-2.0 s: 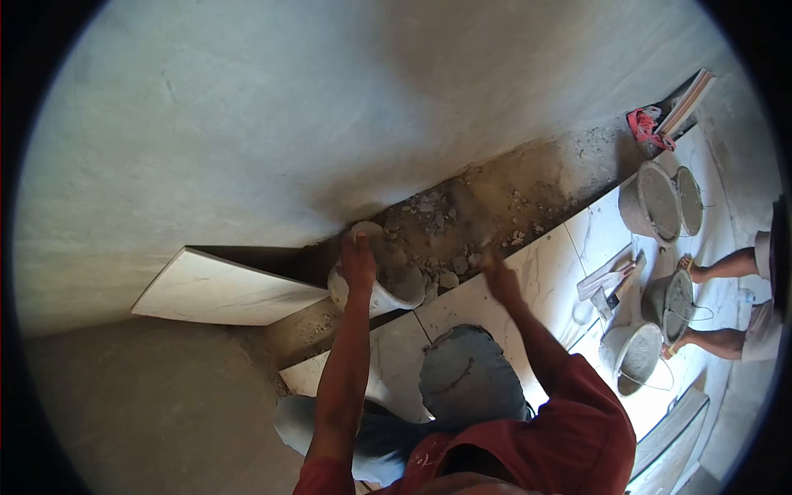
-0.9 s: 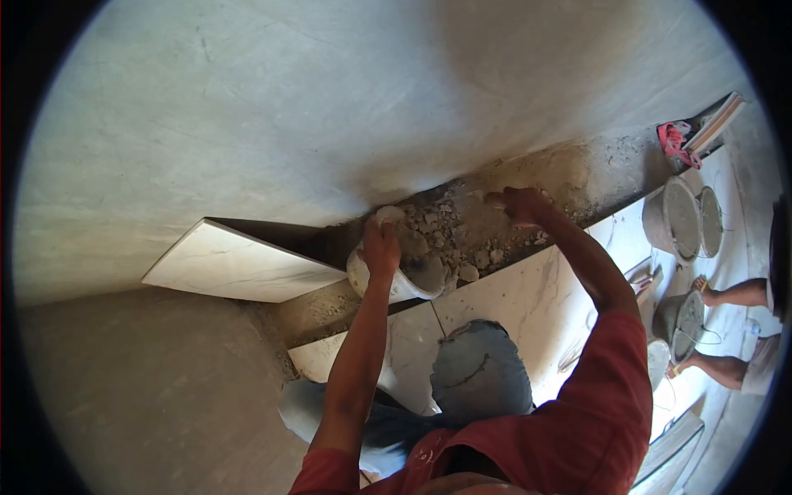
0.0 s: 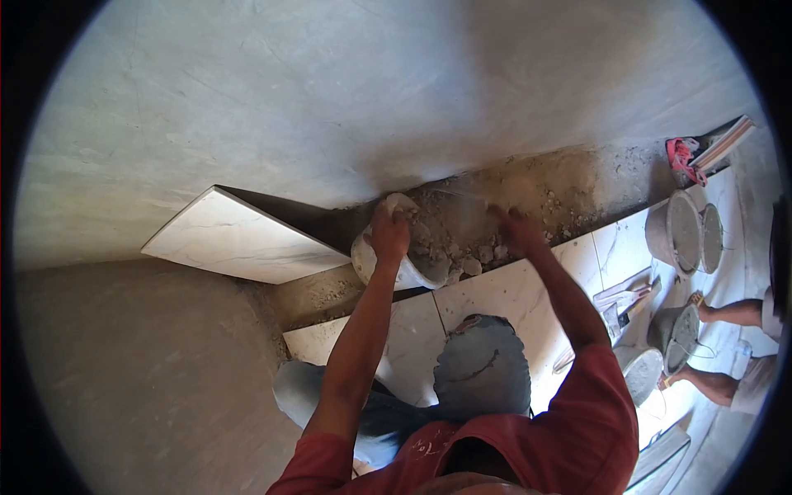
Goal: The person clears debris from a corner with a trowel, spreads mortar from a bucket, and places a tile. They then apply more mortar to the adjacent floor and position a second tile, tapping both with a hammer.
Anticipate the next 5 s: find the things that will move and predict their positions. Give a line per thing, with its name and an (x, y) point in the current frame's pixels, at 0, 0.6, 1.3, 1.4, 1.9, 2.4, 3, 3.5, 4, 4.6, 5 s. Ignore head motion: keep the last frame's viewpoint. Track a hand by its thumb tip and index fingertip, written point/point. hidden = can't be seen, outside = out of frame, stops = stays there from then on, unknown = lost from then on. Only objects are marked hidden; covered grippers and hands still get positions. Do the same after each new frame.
white plastic rubble bucket: (401, 247) (402, 245) (403, 246) (403, 247) (405, 246) (411, 248) (409, 246) (403, 245) (398, 246) (398, 248) (426, 238)
pointed steel trowel: (468, 198) (450, 194) (452, 245) (452, 246) (605, 208) (513, 225) (506, 238) (502, 243) (463, 248) (422, 240) (526, 225)
left hand: (398, 208)/(381, 199) (399, 208)/(383, 198) (401, 214)/(384, 199) (400, 215)/(383, 201) (401, 212)/(385, 198) (402, 213)/(388, 198) (402, 212)/(385, 198) (401, 214)/(384, 200) (402, 219)/(384, 200) (393, 227)/(378, 203) (391, 250)/(378, 215)
right hand: (501, 229)/(494, 207) (492, 205)/(479, 191) (475, 277)/(474, 258) (474, 282)/(473, 261) (583, 229)/(593, 228) (504, 261)/(519, 249) (486, 270)/(508, 261) (481, 279)/(498, 270) (475, 284)/(477, 274) (445, 286)/(449, 260) (504, 284)/(515, 264)

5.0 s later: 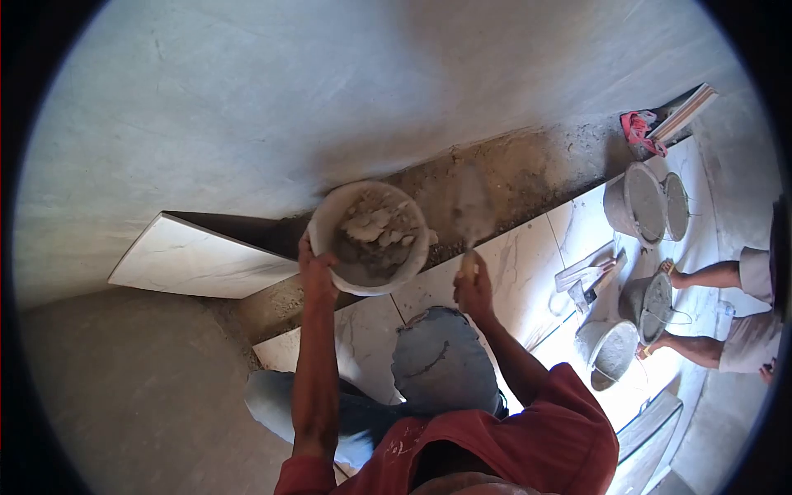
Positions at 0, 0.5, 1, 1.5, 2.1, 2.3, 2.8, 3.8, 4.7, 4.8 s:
white plastic rubble bucket: (369, 238) (502, 189) (496, 204) stops
pointed steel trowel: (471, 213) (556, 255) (460, 279) (456, 184) (406, 222) (404, 215) (395, 234) (420, 246) (495, 216) (504, 214)
left hand: (335, 253)/(321, 221) (474, 202)/(457, 178) (410, 223)/(412, 214) (343, 273)/(343, 266) (352, 215)/(333, 200) (362, 216)/(345, 198) (354, 217)/(342, 193) (390, 253)/(369, 240) (491, 201)/(464, 181) (493, 206)/(471, 185)
right hand: (455, 274)/(465, 253) (525, 300)/(537, 288) (474, 332)/(482, 314) (423, 213)/(444, 202) (425, 257)/(426, 233) (427, 251)/(423, 228) (431, 254)/(421, 236) (446, 267)/(445, 263) (495, 258)/(495, 252) (506, 258)/(514, 246)

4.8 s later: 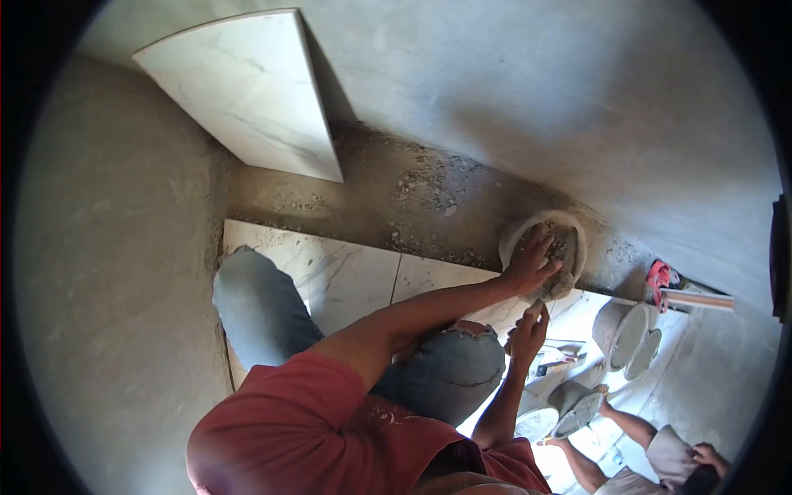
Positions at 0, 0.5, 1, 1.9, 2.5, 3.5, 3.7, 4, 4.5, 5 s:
pointed steel trowel: (553, 272) (487, 208) (453, 192) (455, 231) (442, 234) (559, 256) (584, 261) (480, 239) (447, 236) (473, 258)
left hand: (555, 262)/(550, 232) (396, 213)/(385, 205) (386, 212)/(375, 208) (392, 223)/(374, 203) (398, 227)/(380, 214) (550, 260)/(539, 228) (503, 242)/(505, 225) (383, 216)/(373, 212) (398, 239)/(389, 229) (385, 235)/(378, 228)
right hand: (532, 308)/(540, 301) (472, 252)/(487, 237) (464, 222)/(465, 204) (478, 258)/(479, 255) (467, 253)/(468, 254) (551, 296)/(547, 293) (560, 306)/(571, 300) (486, 289)/(496, 276) (459, 279)/(466, 265) (494, 273)/(496, 264)

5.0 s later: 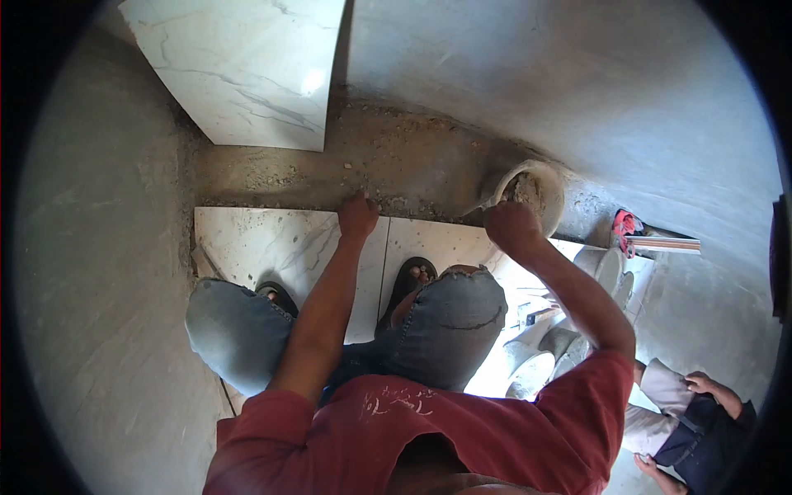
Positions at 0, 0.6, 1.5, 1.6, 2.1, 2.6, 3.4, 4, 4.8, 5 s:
pointed steel trowel: (471, 210) (431, 200) (403, 190) (399, 188) (402, 210) (446, 178) (407, 192) (431, 180) (457, 186) (403, 159)
left hand: (372, 200)/(362, 195) (372, 210)/(363, 203) (363, 193)/(363, 190) (349, 184)/(350, 182) (334, 183)/(334, 179) (357, 173)/(345, 148) (394, 190)/(373, 170) (383, 156)/(366, 147) (366, 196)/(351, 188) (368, 203)/(352, 192)
right hand: (493, 223)/(493, 214) (457, 202)/(454, 194) (448, 197)/(446, 189) (448, 209)/(442, 196) (438, 234)/(436, 220) (459, 214)/(455, 213) (439, 205)/(439, 215) (460, 217)/(452, 220) (480, 237)/(484, 221) (431, 195)/(432, 182)

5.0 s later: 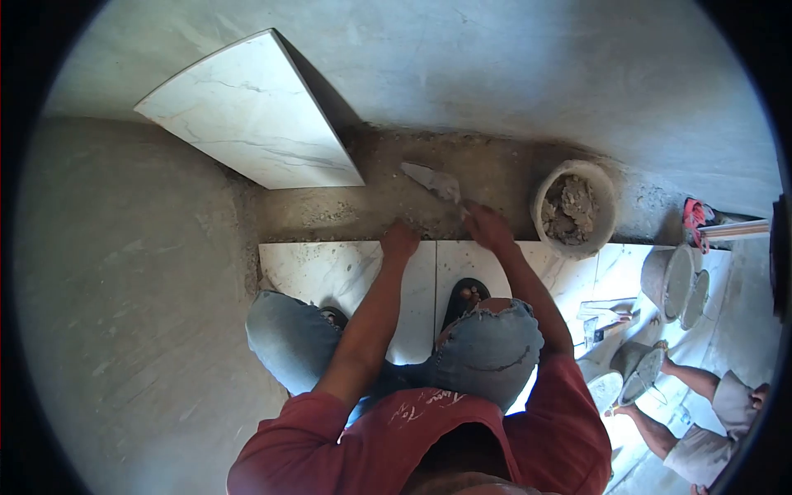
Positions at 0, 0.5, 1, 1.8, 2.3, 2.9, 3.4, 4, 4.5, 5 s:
white plastic rubble bucket: (574, 209) (574, 209) (574, 209) (574, 209) (576, 211) (589, 219) (609, 290) (617, 283) hidden hidden
pointed steel trowel: (436, 183) (416, 213) (428, 220) (588, 204) (631, 255) (642, 277) hidden hidden hidden hidden
white marble-pattern tile: (251, 118) (251, 118) (251, 118) (251, 118) (251, 118) (251, 118) (251, 118) (251, 118) (251, 117) (237, 126)
left hand: (414, 229)/(399, 220) (408, 233)/(396, 231) (427, 237)/(421, 236) (445, 209)/(449, 206) (449, 228)/(451, 224) (465, 235)/(464, 229) (444, 220)/(444, 218) (327, 214)/(318, 211) (213, 157)/(204, 152) (166, 126)/(183, 114)
right hand: (468, 215)/(469, 201) (454, 207)/(452, 200) (465, 213)/(467, 210) (587, 267)/(597, 255) (583, 248)/(589, 257) (600, 265)/(603, 264) (590, 323)/(594, 320) (638, 305)/(639, 293) (662, 344)/(667, 332) (546, 269)/(554, 261)

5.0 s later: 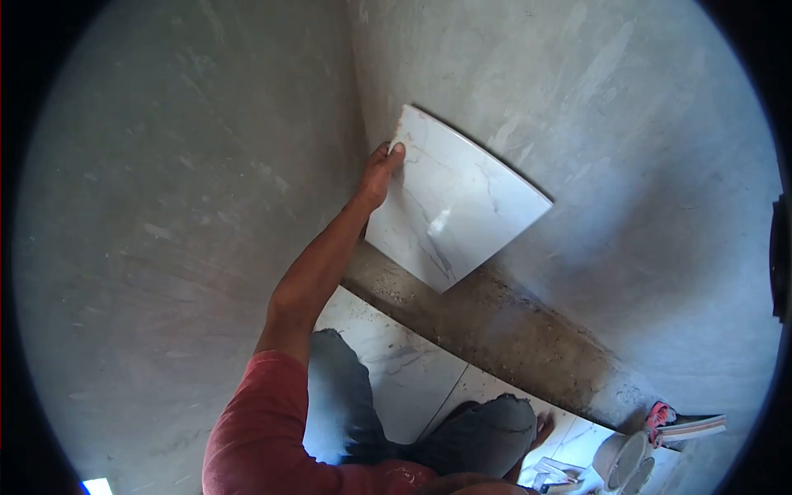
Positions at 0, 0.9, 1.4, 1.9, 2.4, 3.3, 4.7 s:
white marble-pattern tile: (448, 198) (515, 302) (512, 317) (457, 289) (424, 289) stops
left hand: (400, 141)/(405, 143) (432, 294)/(427, 305) (468, 327)/(487, 321) (404, 322)/(415, 315) (378, 322)/(385, 321) (374, 307)/(381, 306) (382, 307)/(385, 308)
right hand: (543, 414)/(549, 411) (580, 359)/(583, 354) (573, 393)/(570, 385) (546, 355)/(538, 350) (505, 336)/(496, 341) (492, 320)/(483, 323) (493, 313)/(483, 319)

